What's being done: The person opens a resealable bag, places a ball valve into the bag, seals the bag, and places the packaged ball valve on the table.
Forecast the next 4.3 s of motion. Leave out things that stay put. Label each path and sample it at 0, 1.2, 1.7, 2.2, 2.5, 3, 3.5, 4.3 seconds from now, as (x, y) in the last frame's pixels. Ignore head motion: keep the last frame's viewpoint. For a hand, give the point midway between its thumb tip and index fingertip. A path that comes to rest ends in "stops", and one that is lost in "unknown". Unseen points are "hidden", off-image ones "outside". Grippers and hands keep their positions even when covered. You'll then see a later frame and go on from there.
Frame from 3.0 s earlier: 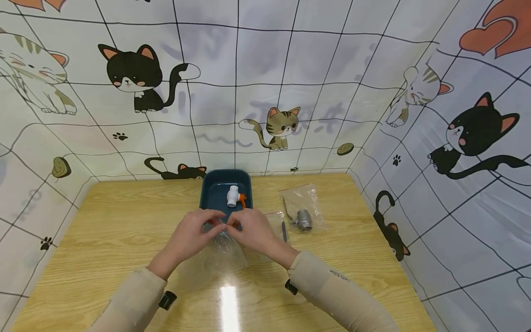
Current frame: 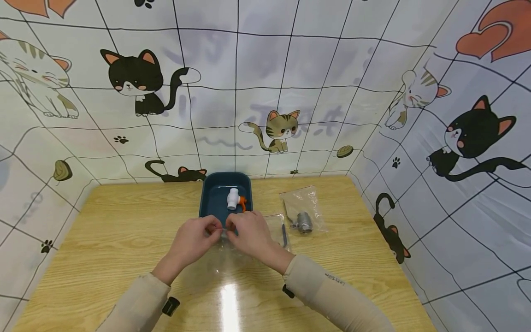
left hand: (224, 232) (221, 227) (219, 225) (223, 224) (227, 221) (231, 241) (225, 251) (226, 244)
right hand: (230, 230) (238, 234) (244, 236) (236, 235) (236, 233) (238, 233) (253, 227) (246, 229)

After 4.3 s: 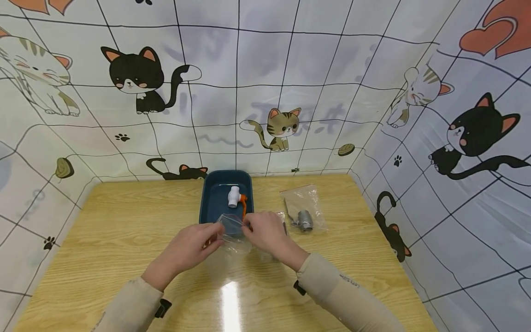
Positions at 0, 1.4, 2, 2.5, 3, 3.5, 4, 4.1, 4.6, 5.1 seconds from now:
clear resealable plastic bag: (221, 254) (219, 255) (218, 256) (216, 255) (211, 254) (208, 253) stops
white ball valve with orange handle: (237, 197) (237, 197) (237, 197) (237, 197) (234, 196) (231, 197) (217, 208) (215, 211) (215, 214) (220, 209)
left hand: (226, 242) (222, 240) (221, 241) (220, 241) (216, 240) (214, 240) stops
right hand: (246, 227) (248, 226) (251, 219) (241, 210) (233, 207) (231, 207) (221, 213) (220, 213) (216, 215) (216, 215)

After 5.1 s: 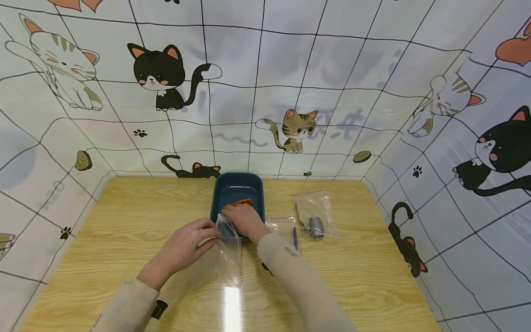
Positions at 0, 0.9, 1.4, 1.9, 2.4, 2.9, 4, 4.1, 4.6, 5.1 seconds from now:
white ball valve with orange handle: (232, 210) (242, 203) (246, 203) (241, 216) (242, 227) (240, 230) (235, 235) (234, 236) (234, 240) (233, 240)
left hand: (223, 242) (227, 238) (230, 236) (232, 235) (232, 233) (233, 234) (233, 234) (233, 234) (232, 232) (232, 230)
right hand: (227, 216) (241, 206) (246, 208) (244, 222) (245, 231) (242, 236) (241, 241) stops

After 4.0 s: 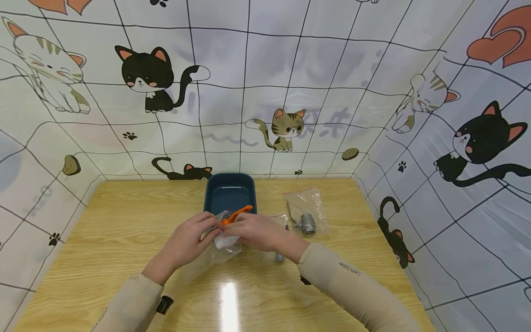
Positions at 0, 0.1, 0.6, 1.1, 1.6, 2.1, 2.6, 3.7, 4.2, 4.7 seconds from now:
clear resealable plastic bag: (212, 252) (212, 252) (209, 252) (210, 252) (210, 251) (223, 246) (224, 245) (231, 244) stops
white ball valve with orange handle: (227, 233) (226, 234) (226, 239) (226, 239) (222, 238) (223, 250) (222, 249) (227, 256) stops
left hand: (225, 232) (225, 232) (224, 230) (224, 228) (222, 226) (218, 224) (214, 222) (221, 233) (223, 229) (218, 226)
right hand: (233, 239) (233, 240) (233, 245) (234, 243) (233, 244) (238, 235) (236, 237) (250, 225) (226, 228) (225, 226)

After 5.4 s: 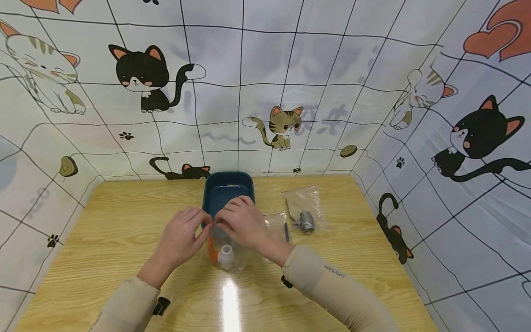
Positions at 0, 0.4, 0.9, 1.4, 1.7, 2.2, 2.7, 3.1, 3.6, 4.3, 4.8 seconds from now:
right hand: (218, 223) (217, 225) (220, 224) (221, 225) (222, 225) (225, 225) (227, 227) stops

